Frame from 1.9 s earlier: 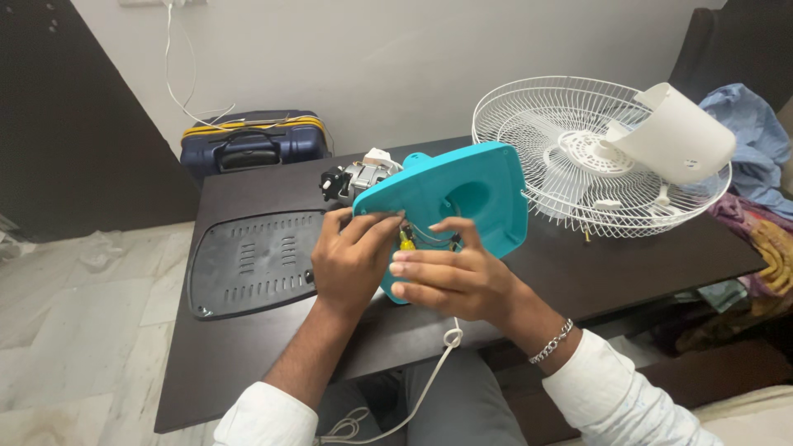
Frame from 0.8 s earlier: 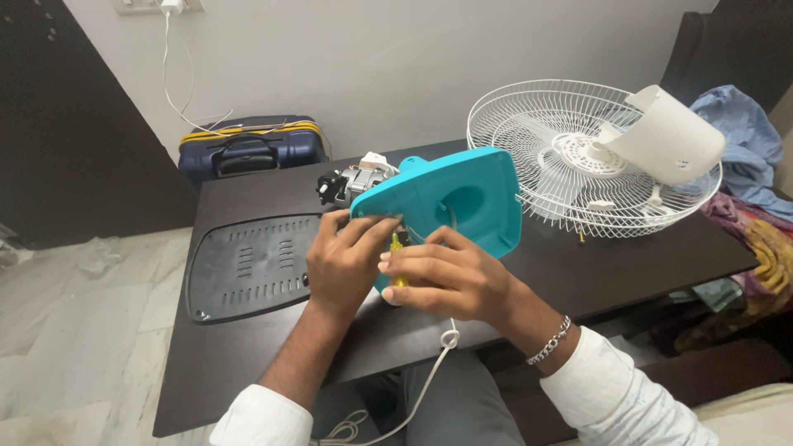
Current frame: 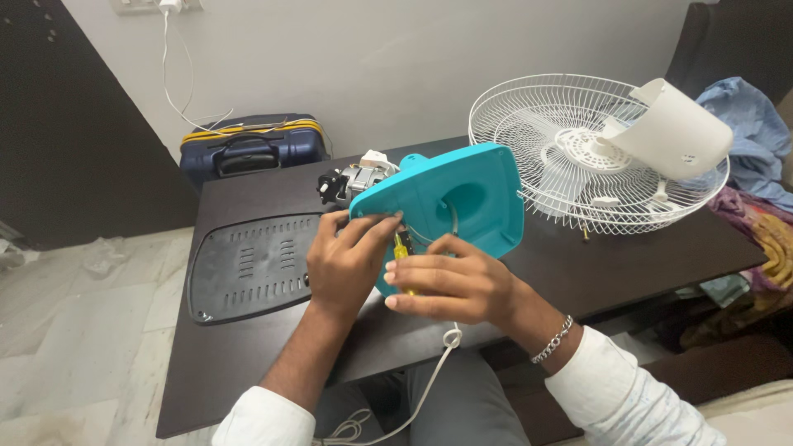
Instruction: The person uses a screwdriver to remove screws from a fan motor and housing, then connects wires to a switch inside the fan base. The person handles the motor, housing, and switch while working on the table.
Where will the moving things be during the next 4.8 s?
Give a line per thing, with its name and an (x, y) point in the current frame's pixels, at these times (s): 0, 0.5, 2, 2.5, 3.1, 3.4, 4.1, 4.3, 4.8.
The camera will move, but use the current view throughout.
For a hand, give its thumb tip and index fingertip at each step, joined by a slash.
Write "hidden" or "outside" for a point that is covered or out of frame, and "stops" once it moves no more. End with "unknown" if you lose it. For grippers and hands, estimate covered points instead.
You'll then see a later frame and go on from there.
teal fan base with motor: (444, 212) (441, 212) (436, 221) (432, 228) stops
yellow-handled screwdriver: (401, 253) (404, 249) (438, 257) (452, 252) (392, 261) (327, 280) (296, 317) (299, 320) (342, 288)
left hand: (388, 231)/(396, 215) (384, 228)/(395, 217) (386, 226)/(379, 210) (389, 248)/(360, 222) (196, 302)/(197, 292) (195, 320)/(193, 306) (213, 317)/(210, 310) (218, 317)/(217, 310) (226, 297)/(226, 291)
right hand: (402, 294)/(389, 297) (400, 292)/(411, 285) (427, 292)/(432, 276) (456, 271)/(456, 262) (400, 277)/(401, 271) (346, 298)/(342, 289) (307, 327)/(302, 313) (311, 328)/(303, 309) (348, 301)/(348, 285)

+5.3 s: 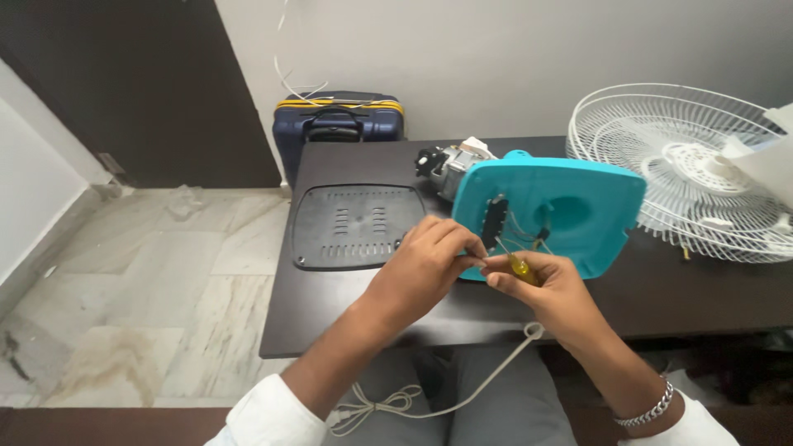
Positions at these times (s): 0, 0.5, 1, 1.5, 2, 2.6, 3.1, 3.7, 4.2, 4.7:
yellow-handled screwdriver: (517, 264) (542, 268) (516, 272) (498, 272) (499, 264) (503, 259) (503, 256) (504, 257) stops
small screw: (483, 261) (509, 273) hidden hidden hidden hidden hidden hidden hidden hidden
left hand: (477, 265)/(476, 253) (502, 275)/(506, 263) (476, 264)/(472, 236) (469, 261)/(470, 244) (465, 266)/(470, 247) (471, 263)/(465, 240) (472, 264)/(464, 242) (475, 267)/(467, 241) (482, 272)/(476, 241) (488, 266)/(484, 246)
right hand: (495, 276)/(487, 262) (515, 277)/(510, 272) (512, 280)/(512, 265) (495, 281)/(499, 265) (494, 272)/(493, 253) (503, 271)/(498, 253) (505, 268)/(497, 254) (500, 265)/(512, 253) stops

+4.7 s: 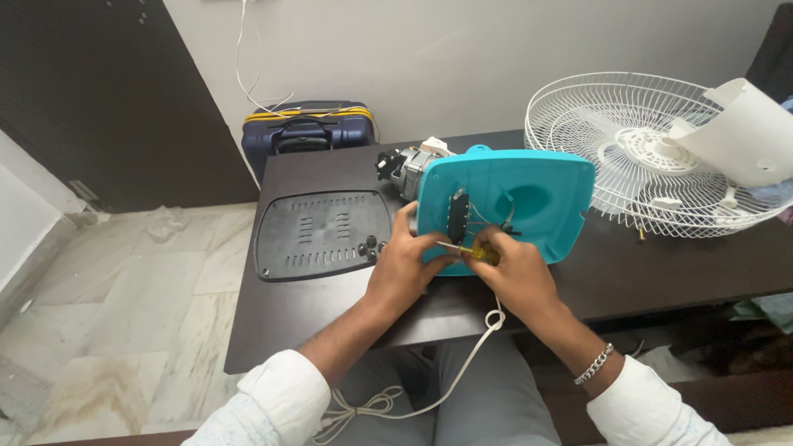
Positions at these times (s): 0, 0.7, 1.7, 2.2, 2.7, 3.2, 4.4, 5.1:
yellow-handled screwdriver: (475, 253) (479, 256) (471, 268) (470, 264) (478, 272) (489, 275) (494, 288) (486, 282)
left hand: (453, 262)/(448, 243) (455, 261)/(452, 248) (454, 268)/(454, 251) (453, 265)/(451, 251) (454, 267)/(457, 254) (457, 268)/(460, 255) (454, 268)/(453, 252) (454, 269)/(451, 255)
right hand: (466, 258)/(479, 244) (470, 260)/(483, 247) (474, 270)/(470, 251) (473, 265)/(464, 249) (463, 265)/(473, 251) (475, 280)/(483, 256) (494, 297)/(507, 289) (480, 286)/(496, 288)

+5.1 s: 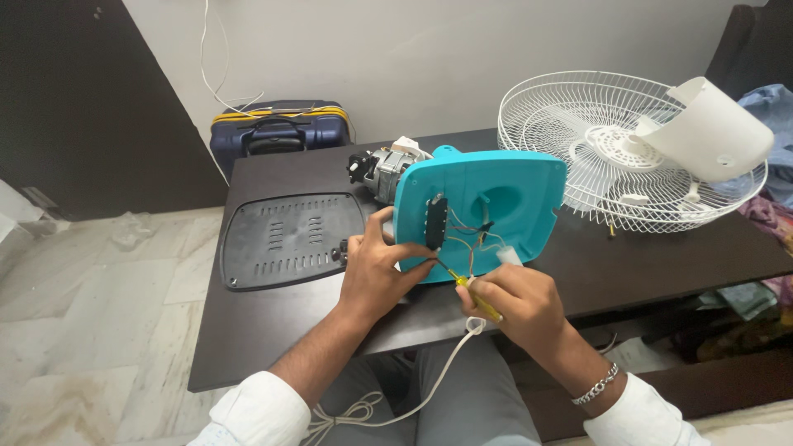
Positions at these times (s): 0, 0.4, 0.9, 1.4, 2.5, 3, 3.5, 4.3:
yellow-handled screwdriver: (465, 285) (459, 285) (458, 285) (457, 286) (446, 280) (447, 288) stops
right hand: (459, 289)/(476, 290) (455, 291)/(475, 302) (453, 289)/(476, 302) (443, 317)/(458, 296) (449, 314)/(441, 311) (449, 319)/(438, 325) (432, 326)/(420, 333) (439, 318)/(429, 320)

